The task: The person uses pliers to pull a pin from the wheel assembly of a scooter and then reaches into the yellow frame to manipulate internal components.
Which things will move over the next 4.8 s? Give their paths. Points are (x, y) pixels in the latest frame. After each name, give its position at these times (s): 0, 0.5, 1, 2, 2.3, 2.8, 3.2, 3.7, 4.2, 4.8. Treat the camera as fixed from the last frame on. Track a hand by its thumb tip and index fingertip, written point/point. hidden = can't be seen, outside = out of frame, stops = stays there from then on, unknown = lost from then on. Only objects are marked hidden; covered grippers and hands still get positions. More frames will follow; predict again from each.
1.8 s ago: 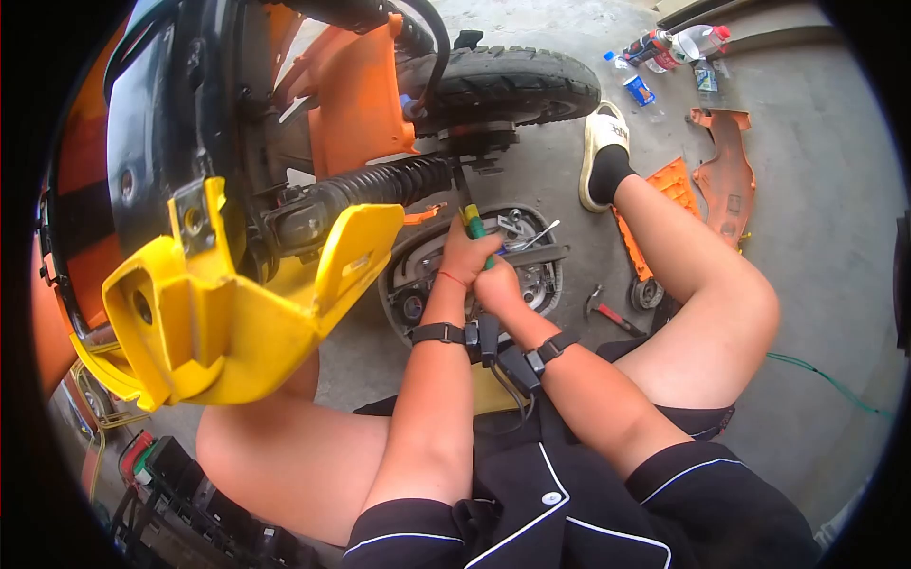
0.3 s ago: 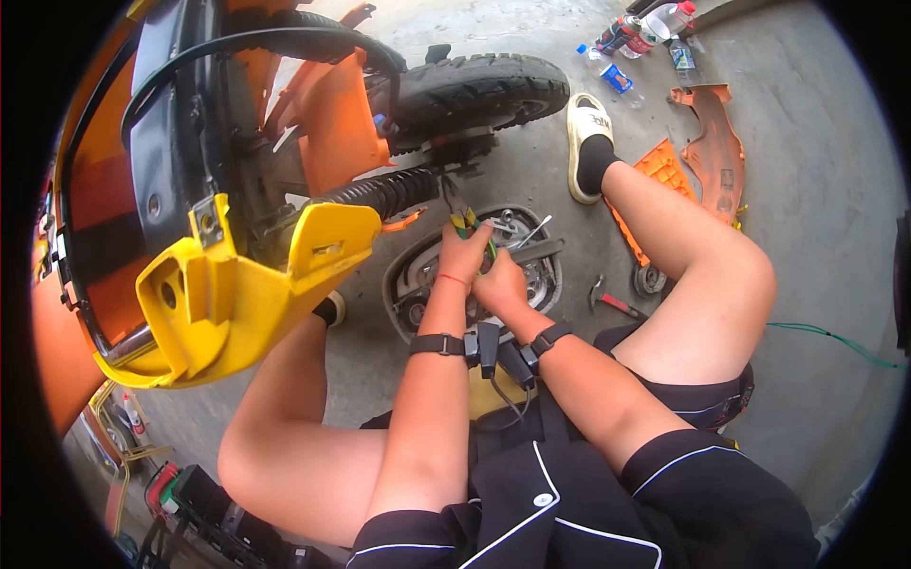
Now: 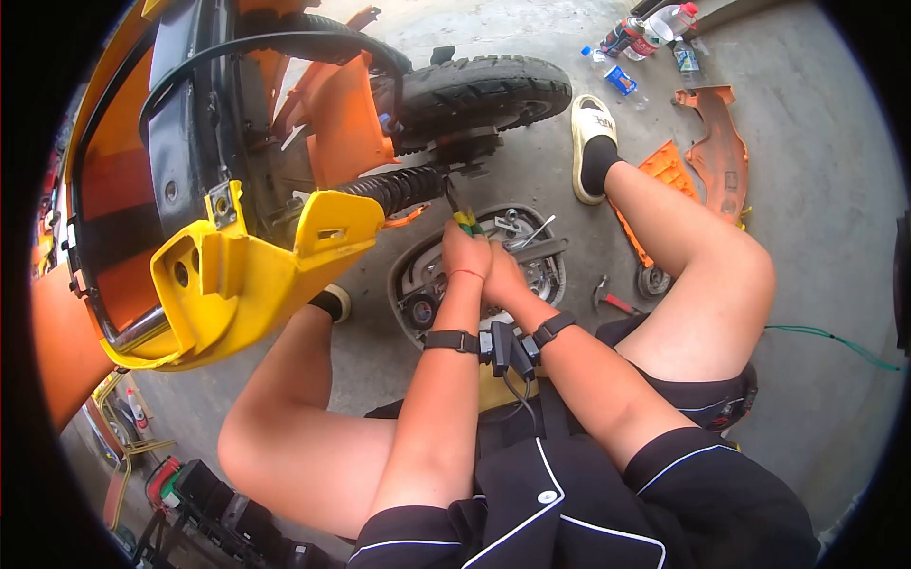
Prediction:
left hand: (476, 233)/(460, 222) (476, 232)/(464, 220) (474, 232)/(464, 219) (476, 233)/(459, 219) (475, 233)/(459, 218) (474, 235)/(457, 220) (474, 234)/(455, 217) (475, 230)/(458, 215) (488, 202)/(490, 218) (483, 206)/(482, 218)
right hand: (464, 268)/(486, 245) (450, 270)/(482, 236) (451, 268)/(483, 228) (453, 262)/(460, 250) (449, 263)/(454, 254) (448, 263)/(451, 256) (445, 266)/(450, 254) (452, 264)/(467, 239) (464, 259)/(498, 234) (472, 260)/(453, 267)

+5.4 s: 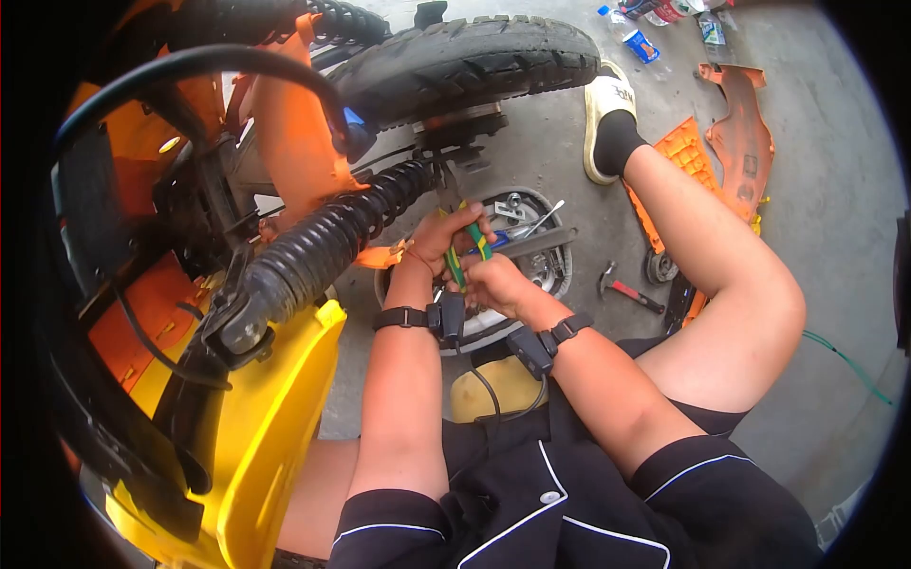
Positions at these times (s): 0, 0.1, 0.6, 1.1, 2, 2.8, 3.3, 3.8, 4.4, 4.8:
left hand: (480, 204)/(482, 215) (480, 204)/(480, 212) (487, 194)/(478, 207) (488, 203)/(487, 207) (477, 228)/(466, 196) (467, 194)/(455, 207) (474, 200)/(475, 218) (480, 232)/(480, 200) (473, 210)/(456, 204) (477, 223)/(479, 206)
right hand: (466, 276)/(450, 277) (467, 275)/(452, 277) (467, 259)/(493, 256) (465, 270)/(494, 247) (452, 262)/(480, 227) (443, 271)/(455, 234) (449, 262)/(480, 244) (464, 264)/(485, 231) (454, 262)/(447, 253) (452, 259)/(484, 235)

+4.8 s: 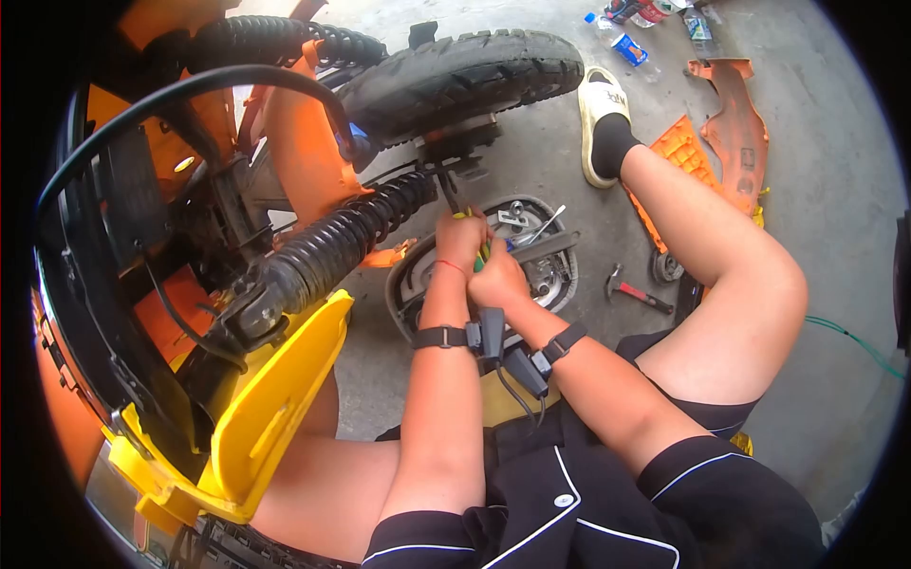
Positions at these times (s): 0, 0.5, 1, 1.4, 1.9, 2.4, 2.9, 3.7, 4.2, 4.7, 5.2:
left hand: (480, 230)/(482, 215) (486, 237)/(486, 208) (483, 229)/(462, 202) (481, 226)/(460, 203) (474, 224)/(447, 208) (471, 217)/(446, 214) (468, 207)/(454, 211) (490, 231)/(481, 207) (472, 227)/(453, 210) (474, 219)/(450, 204) (469, 218)/(451, 204)
right hand: (458, 266)/(489, 242) (473, 274)/(491, 238) (462, 279)/(457, 258) (469, 280)/(460, 267) (474, 295)/(450, 271) (461, 265)/(444, 269) (461, 269)/(450, 259) (483, 277)/(491, 248) (458, 281)/(459, 268) (454, 279)/(454, 270) (454, 274)/(454, 265)

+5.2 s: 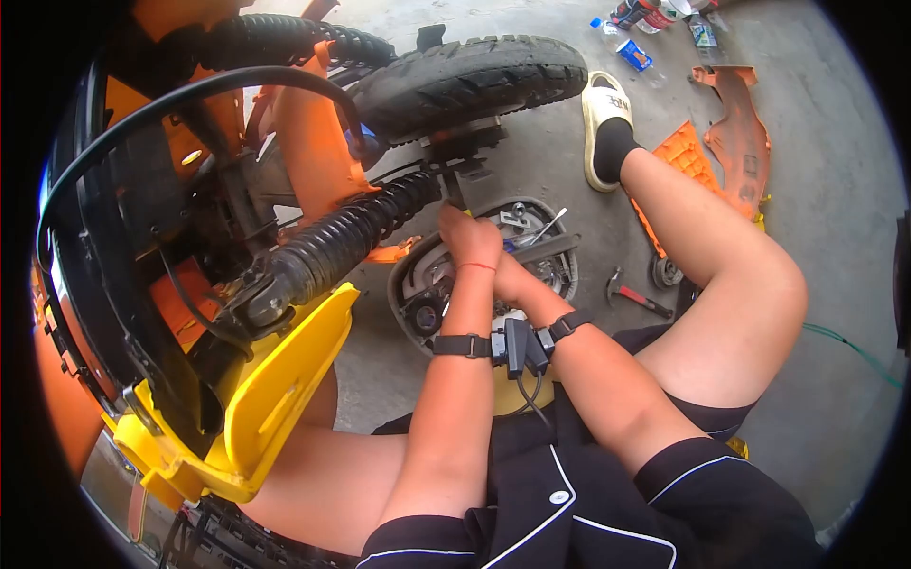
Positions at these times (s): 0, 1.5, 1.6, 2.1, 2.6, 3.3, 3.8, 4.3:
left hand: (472, 217)/(454, 204) (487, 209)/(488, 220) (490, 208)/(492, 221) (488, 210)/(488, 219) (493, 232)/(487, 209) (479, 227)/(463, 205) (479, 228)/(465, 206) (472, 200)/(465, 213)
right hand: (455, 272)/(456, 264) (456, 254)/(489, 227) (461, 259)/(493, 227) (463, 282)/(496, 234) (471, 268)/(490, 246) (448, 269)/(458, 247) (452, 263)/(465, 247) (458, 283)/(465, 241)

